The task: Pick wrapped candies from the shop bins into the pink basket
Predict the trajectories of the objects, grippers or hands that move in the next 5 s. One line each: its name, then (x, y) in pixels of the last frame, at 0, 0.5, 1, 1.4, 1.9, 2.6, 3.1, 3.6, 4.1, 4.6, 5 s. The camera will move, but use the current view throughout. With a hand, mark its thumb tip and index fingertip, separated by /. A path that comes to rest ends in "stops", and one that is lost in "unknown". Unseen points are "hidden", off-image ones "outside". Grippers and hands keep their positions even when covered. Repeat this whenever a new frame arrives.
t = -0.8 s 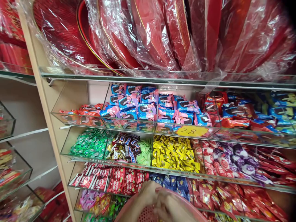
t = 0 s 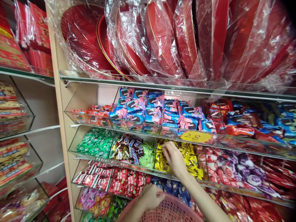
pink perforated plastic basket: (164, 213) (163, 212) (158, 220) (162, 219) outside outside outside outside outside outside outside
yellow wrapped candy: hidden hidden hidden (160, 163) (166, 177) hidden hidden hidden hidden hidden hidden
yellow wrapped candy: hidden hidden hidden hidden hidden hidden hidden (184, 171) (166, 205) outside hidden

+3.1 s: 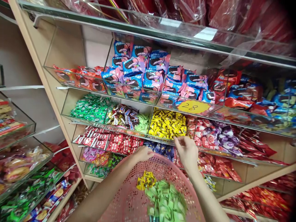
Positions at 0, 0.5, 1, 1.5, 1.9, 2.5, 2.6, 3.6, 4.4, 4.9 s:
pink perforated plastic basket: (153, 197) (153, 199) (148, 205) (150, 201) (157, 192) (155, 188) (154, 189) (152, 193) (153, 182) (153, 183)
yellow wrapped candy: hidden (172, 137) (154, 159) (144, 172) hidden hidden hidden hidden hidden hidden
yellow wrapped candy: hidden hidden hidden hidden hidden hidden (182, 134) (151, 172) hidden hidden
right hand: (173, 139)/(175, 143) (176, 135)/(176, 138) (162, 157)/(161, 161) (146, 168)/(147, 175) (162, 154)/(160, 154) (181, 135)/(180, 135) (185, 132)/(183, 133) (154, 170)/(153, 174) (175, 137)/(176, 137) (172, 132)/(171, 134)

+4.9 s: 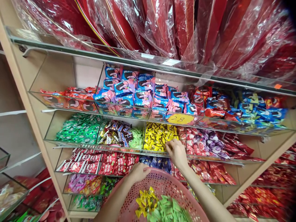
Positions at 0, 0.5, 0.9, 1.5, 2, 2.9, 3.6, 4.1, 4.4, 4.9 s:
pink perforated plastic basket: (155, 206) (155, 219) (156, 217) (157, 212) (156, 208) (156, 220) (154, 211) (156, 204) (156, 204) (157, 214)
yellow wrapped candy: (165, 146) (153, 173) (150, 192) hidden hidden hidden hidden hidden hidden hidden
yellow wrapped candy: hidden hidden hidden hidden (169, 146) (153, 193) hidden hidden hidden hidden
yellow wrapped candy: hidden hidden hidden hidden hidden hidden hidden hidden (163, 145) (150, 172)
right hand: (166, 144)/(166, 146) (162, 176)/(160, 177) (153, 195)/(153, 201) (173, 154)/(172, 155) (172, 143)/(174, 149) (154, 188)/(156, 197) (155, 178)/(153, 183) (164, 145)/(163, 146) (164, 144)/(163, 147) (155, 166)/(154, 171)

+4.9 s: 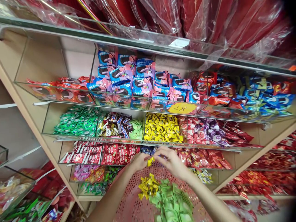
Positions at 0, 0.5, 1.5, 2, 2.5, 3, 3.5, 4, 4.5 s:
pink perforated plastic basket: (157, 197) (157, 196) (157, 190) (157, 195) (157, 201) (155, 196) (155, 191) (157, 191) (158, 206)
yellow wrapped candy: (150, 162) (150, 177) hidden hidden hidden hidden hidden hidden hidden
yellow wrapped candy: hidden hidden (162, 133) (160, 140) (149, 178) hidden hidden hidden hidden
yellow wrapped candy: hidden hidden hidden hidden hidden hidden hidden (150, 123) (151, 176)
right hand: (155, 156)/(155, 160) (153, 172)/(152, 175) (163, 131)/(163, 134) (166, 139)/(164, 142) (152, 176)/(153, 182) (150, 172)/(149, 176) (151, 130)/(149, 130) (153, 123)/(151, 124) (155, 172)/(155, 176)

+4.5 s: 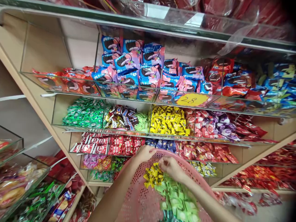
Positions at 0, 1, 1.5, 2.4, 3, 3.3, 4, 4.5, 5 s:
pink perforated plastic basket: (163, 192) (163, 183) (162, 184) (162, 189) (160, 180) (162, 179) (162, 179) (163, 188) (163, 182)
yellow wrapped candy: hidden hidden (154, 121) (157, 164) hidden hidden hidden hidden hidden
yellow wrapped candy: hidden hidden hidden hidden hidden hidden (167, 122) (157, 167) hidden
right hand: (160, 162)/(160, 166) (156, 123)/(152, 121) (155, 121)/(152, 122) (162, 161)/(161, 165) (160, 156)/(158, 158) (168, 126)/(167, 127) (168, 120)/(168, 124) (161, 163)/(161, 168) unknown

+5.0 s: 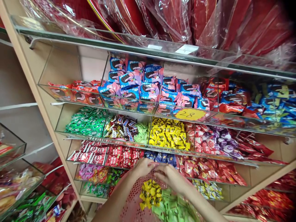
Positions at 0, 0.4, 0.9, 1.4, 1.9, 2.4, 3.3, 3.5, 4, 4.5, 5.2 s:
pink perforated plastic basket: (161, 202) (159, 199) (158, 198) (161, 212) (160, 213) (161, 209) (162, 201) (163, 203) (164, 208) (163, 212) (164, 208)
yellow wrapped candy: hidden hidden (154, 131) (158, 156) (152, 186) hidden hidden hidden hidden hidden hidden
yellow wrapped candy: hidden hidden hidden hidden hidden hidden hidden hidden (171, 131) (154, 181) hidden

